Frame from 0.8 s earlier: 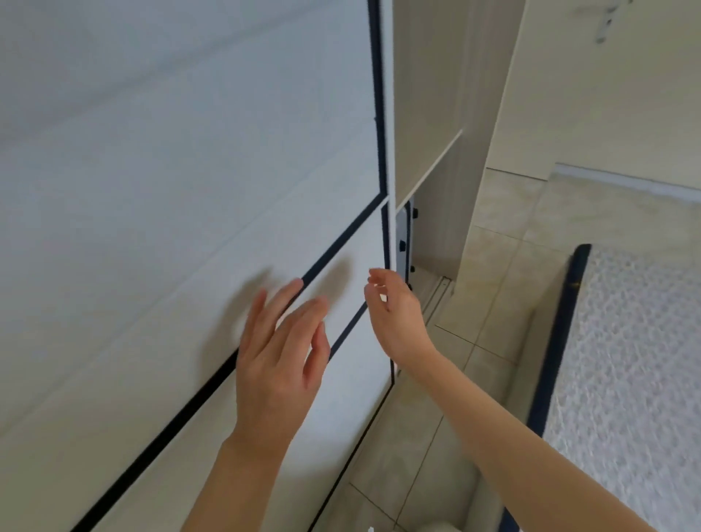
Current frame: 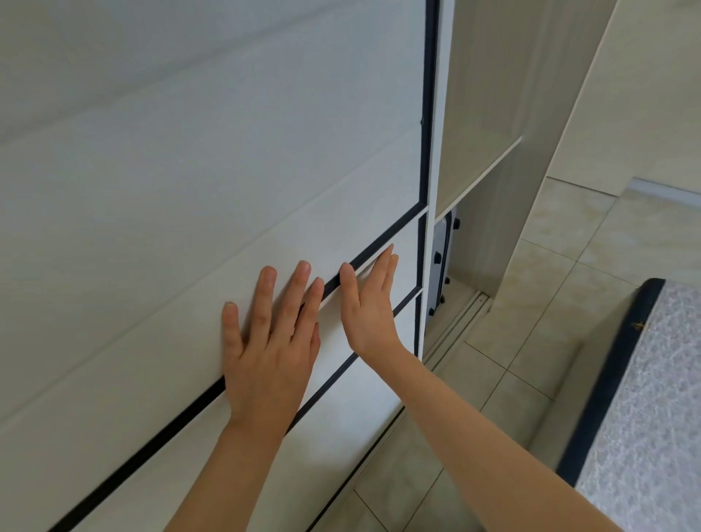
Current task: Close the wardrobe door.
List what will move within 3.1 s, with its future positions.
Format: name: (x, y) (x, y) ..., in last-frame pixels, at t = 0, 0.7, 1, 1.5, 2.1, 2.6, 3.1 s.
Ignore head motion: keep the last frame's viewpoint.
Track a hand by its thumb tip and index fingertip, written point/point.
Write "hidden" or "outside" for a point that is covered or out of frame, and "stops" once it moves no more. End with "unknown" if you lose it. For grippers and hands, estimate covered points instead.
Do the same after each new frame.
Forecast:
white sliding wardrobe door with black trim: (225, 230) (346, 154) (391, 119) (458, 67) (499, 39) (506, 33) (505, 27)
left hand: (312, 314)/(315, 273) (386, 250)/(409, 202) (426, 207)/(450, 164) (482, 154)/(500, 115) (526, 114)/(542, 78) (534, 108)/(549, 70) (532, 125)/(542, 79)
right hand: (343, 265)/(387, 243) (422, 202)/(448, 192) (461, 172)/(472, 174) (508, 124)/(519, 129) (544, 92)/(550, 96) (552, 84)/(557, 90) (555, 79)/(553, 90)

